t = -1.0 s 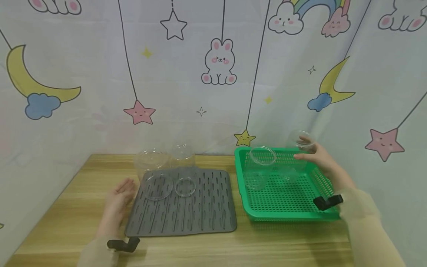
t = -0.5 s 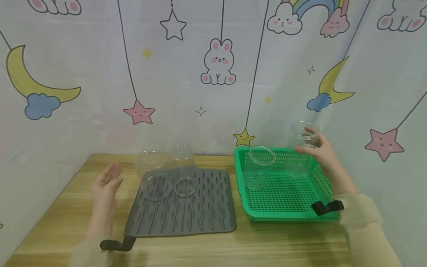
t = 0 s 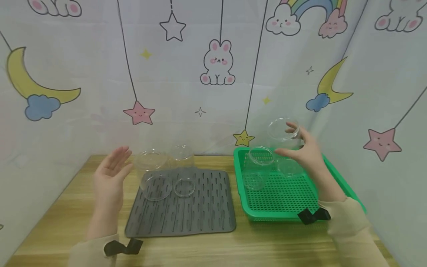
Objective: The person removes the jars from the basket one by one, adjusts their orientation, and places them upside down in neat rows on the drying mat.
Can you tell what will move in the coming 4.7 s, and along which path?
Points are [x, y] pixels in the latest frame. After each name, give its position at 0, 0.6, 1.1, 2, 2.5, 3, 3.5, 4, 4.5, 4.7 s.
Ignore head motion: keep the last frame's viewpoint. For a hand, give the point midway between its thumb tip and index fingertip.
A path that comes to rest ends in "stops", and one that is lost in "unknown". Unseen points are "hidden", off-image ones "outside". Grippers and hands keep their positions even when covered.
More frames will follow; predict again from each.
narrow clear plastic jar: [286, 147] [243, 160] [234, 181] [233, 183] [232, 180] [228, 168] [224, 165] [226, 168] [232, 169] [232, 169]
left hand: [127, 155] [176, 164] [201, 172] [208, 178] [205, 176] [198, 171] [192, 167] [195, 170] [199, 172] [199, 172]
right hand: [275, 136] [235, 159] [214, 177] [209, 184] [210, 182] [222, 187] [235, 178] [252, 161] [256, 161] [256, 161]

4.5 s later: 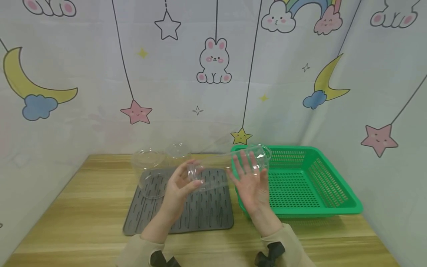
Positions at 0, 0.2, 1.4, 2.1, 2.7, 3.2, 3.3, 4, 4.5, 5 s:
narrow clear plastic jar: [228, 166] [228, 166] [233, 166] [232, 158] [221, 159] [215, 162] [215, 162] [212, 165] stops
left hand: [195, 170] [196, 170] [166, 162] [111, 161] [116, 176] [125, 185] [126, 185] [131, 188] unknown
right hand: [252, 159] [252, 158] [254, 149] [240, 137] [219, 140] [212, 146] [211, 146] [208, 149] stops

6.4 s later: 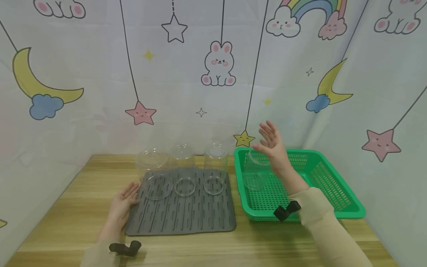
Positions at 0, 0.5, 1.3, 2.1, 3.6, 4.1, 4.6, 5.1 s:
wide clear plastic jar: [258, 168] [258, 168] [258, 168] hidden [272, 146] [271, 146] [247, 155] [234, 175]
left hand: [133, 190] [134, 190] [134, 190] [133, 191] [122, 171] [128, 157] [165, 158] [194, 168]
right hand: [255, 132] [268, 143] [258, 162] unknown

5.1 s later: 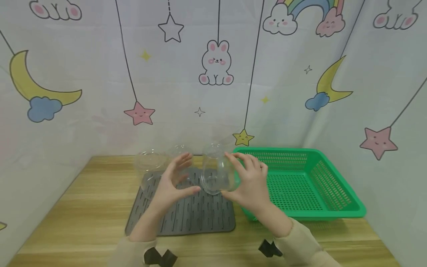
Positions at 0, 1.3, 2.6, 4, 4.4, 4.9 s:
wide clear plastic jar: [230, 174] [229, 184] [228, 168] [228, 171] [223, 174] [206, 172]
left hand: [192, 168] [207, 177] [201, 169] [194, 170] [168, 164] [129, 156]
right hand: [219, 172] [211, 185] [247, 162] [247, 163] [241, 163] [224, 160]

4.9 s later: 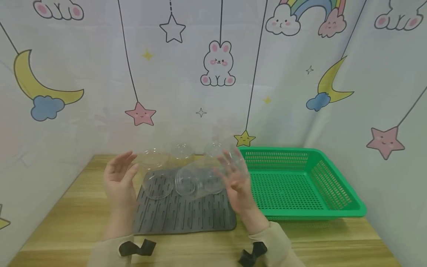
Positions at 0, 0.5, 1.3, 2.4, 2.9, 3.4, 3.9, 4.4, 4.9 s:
wide clear plastic jar: [210, 175] [196, 179] [164, 195] [153, 201] [152, 201] [151, 202] stops
left hand: [132, 159] [122, 169] [133, 187] [135, 191] [136, 191] unknown
right hand: [228, 162] [205, 168] [165, 182] [151, 190] [150, 188] [147, 190] [150, 189] [150, 189] [153, 190]

